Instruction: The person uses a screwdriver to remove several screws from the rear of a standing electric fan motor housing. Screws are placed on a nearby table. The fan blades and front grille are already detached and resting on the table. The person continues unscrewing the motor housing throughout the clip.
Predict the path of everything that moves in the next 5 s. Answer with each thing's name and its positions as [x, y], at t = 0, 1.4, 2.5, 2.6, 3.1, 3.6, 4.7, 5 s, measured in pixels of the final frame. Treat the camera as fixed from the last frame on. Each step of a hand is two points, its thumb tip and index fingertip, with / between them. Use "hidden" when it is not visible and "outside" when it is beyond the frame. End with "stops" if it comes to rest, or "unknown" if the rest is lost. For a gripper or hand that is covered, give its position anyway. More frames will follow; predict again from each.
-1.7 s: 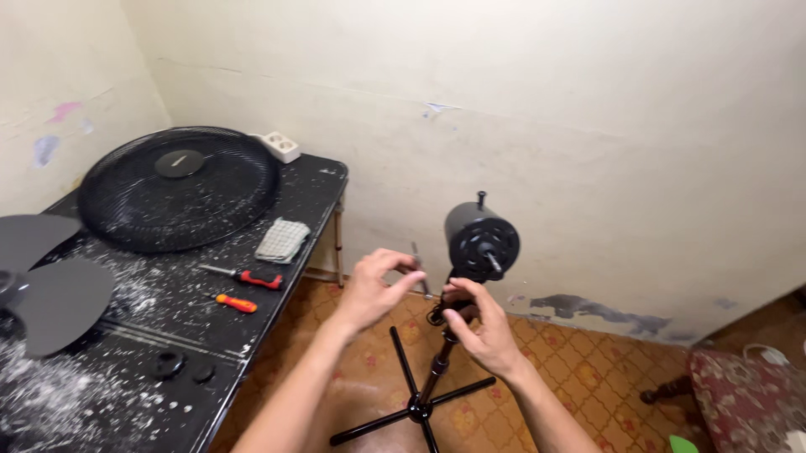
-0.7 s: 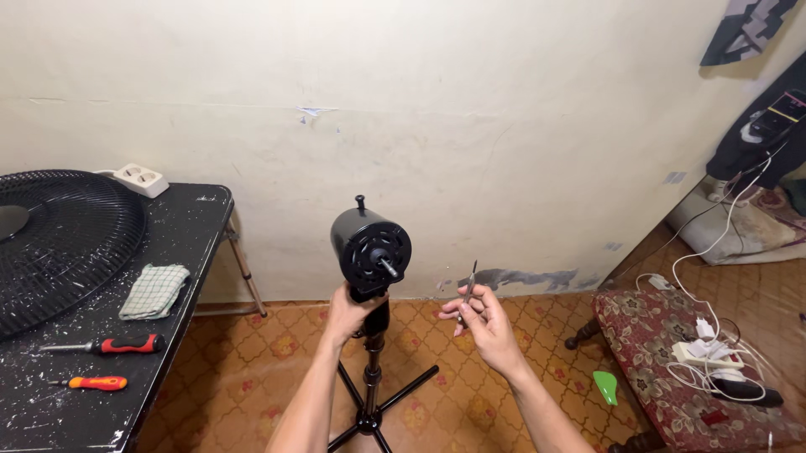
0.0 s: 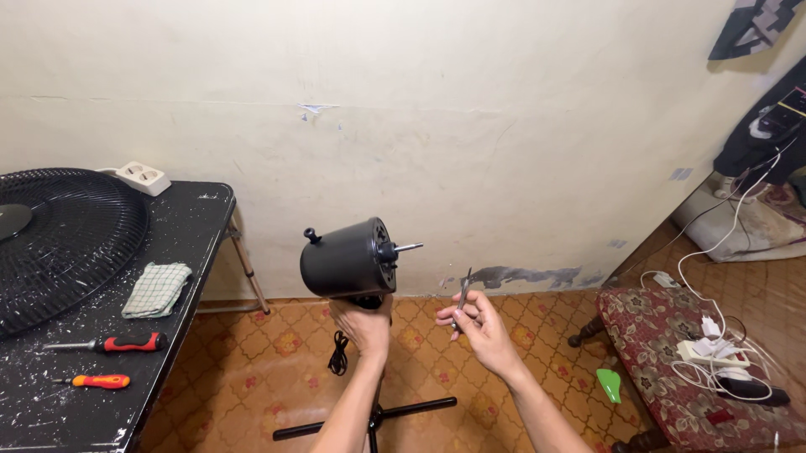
black standing fan (motor housing on stand): [349, 264] [367, 290] [367, 304] [367, 304] [369, 309] [370, 313] [365, 312] [367, 307]
thin silver metal screwdriver: [461, 301] [442, 311] [414, 298] [413, 298] [415, 293] stops
left hand: [389, 289]/[340, 281] [388, 310]/[386, 302] [394, 288]/[395, 245] [394, 289]/[394, 250] [397, 287]/[407, 252] [401, 285]/[407, 256] [398, 278]/[394, 254] [401, 276]/[354, 216]
right hand: [458, 311]/[455, 300] [440, 320]/[435, 307] [408, 312]/[415, 280] [408, 312]/[415, 281] [411, 304]/[415, 280] [410, 293]/[416, 274] [414, 306]/[411, 284] [406, 302]/[410, 279]

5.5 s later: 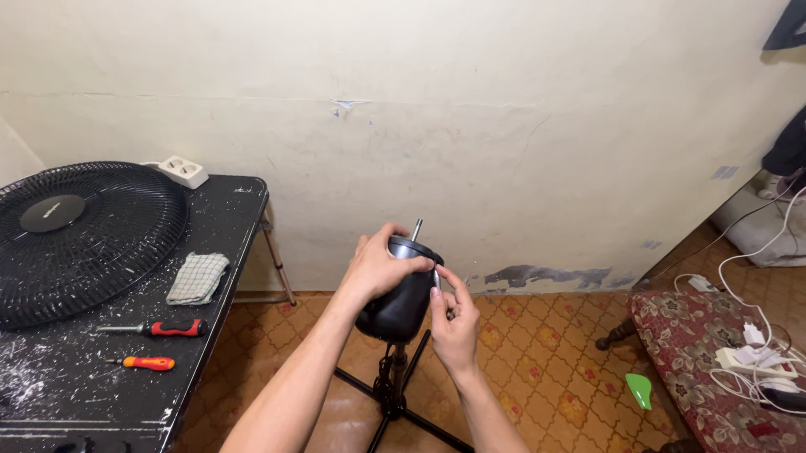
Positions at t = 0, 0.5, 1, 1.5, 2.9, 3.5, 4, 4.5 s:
black standing fan (motor housing on stand): [397, 298] [401, 302] [402, 302] [405, 299] [399, 301] [399, 302] [394, 292] [379, 301]
thin silver metal screwdriver: [437, 281] [439, 287] [438, 279] [447, 279] [457, 267] [459, 287] [477, 299] [442, 324]
left hand: [427, 267]/[401, 231] [432, 267]/[406, 247] [434, 266]/[407, 249] [437, 263]/[408, 249] [431, 274]/[408, 250] [436, 283]/[419, 239] [427, 270]/[406, 225] [353, 260]/[360, 238]
right hand: [434, 292]/[437, 270] [437, 289]/[442, 270] [437, 288]/[441, 269] [446, 285]/[448, 263] [462, 274]/[452, 267] [463, 295]/[454, 271] [485, 312]/[472, 288] [440, 313]/[437, 304]

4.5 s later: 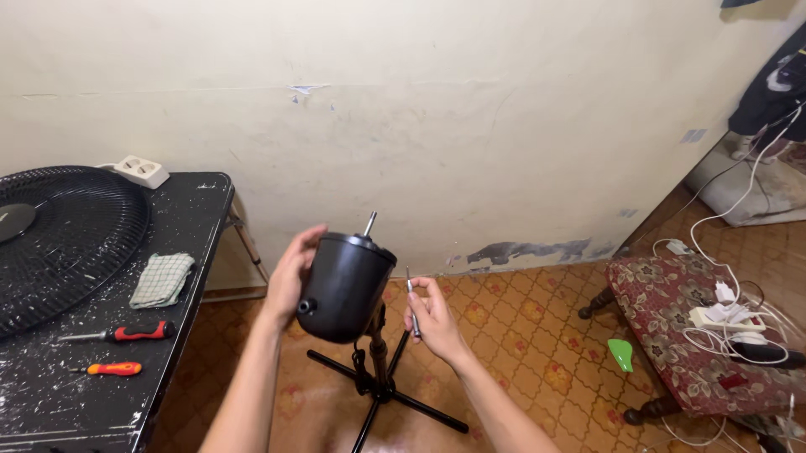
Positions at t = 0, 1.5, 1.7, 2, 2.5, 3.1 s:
black standing fan (motor housing on stand): [346, 288] [347, 256] [348, 256] [350, 260] [352, 269] [343, 272]
thin silver metal screwdriver: [413, 306] [381, 293] [381, 293] [385, 292] [386, 276] [397, 259]
left hand: [316, 248]/[323, 226] [365, 289]/[356, 275] [364, 299]/[355, 278] [310, 300]/[292, 244] [389, 261]/[337, 189] [378, 263]/[333, 201]
right hand: [411, 295]/[407, 287] [381, 273]/[382, 272] [383, 269]/[383, 270] [386, 264]/[385, 265] [388, 267]/[387, 270] [400, 262]/[399, 266]

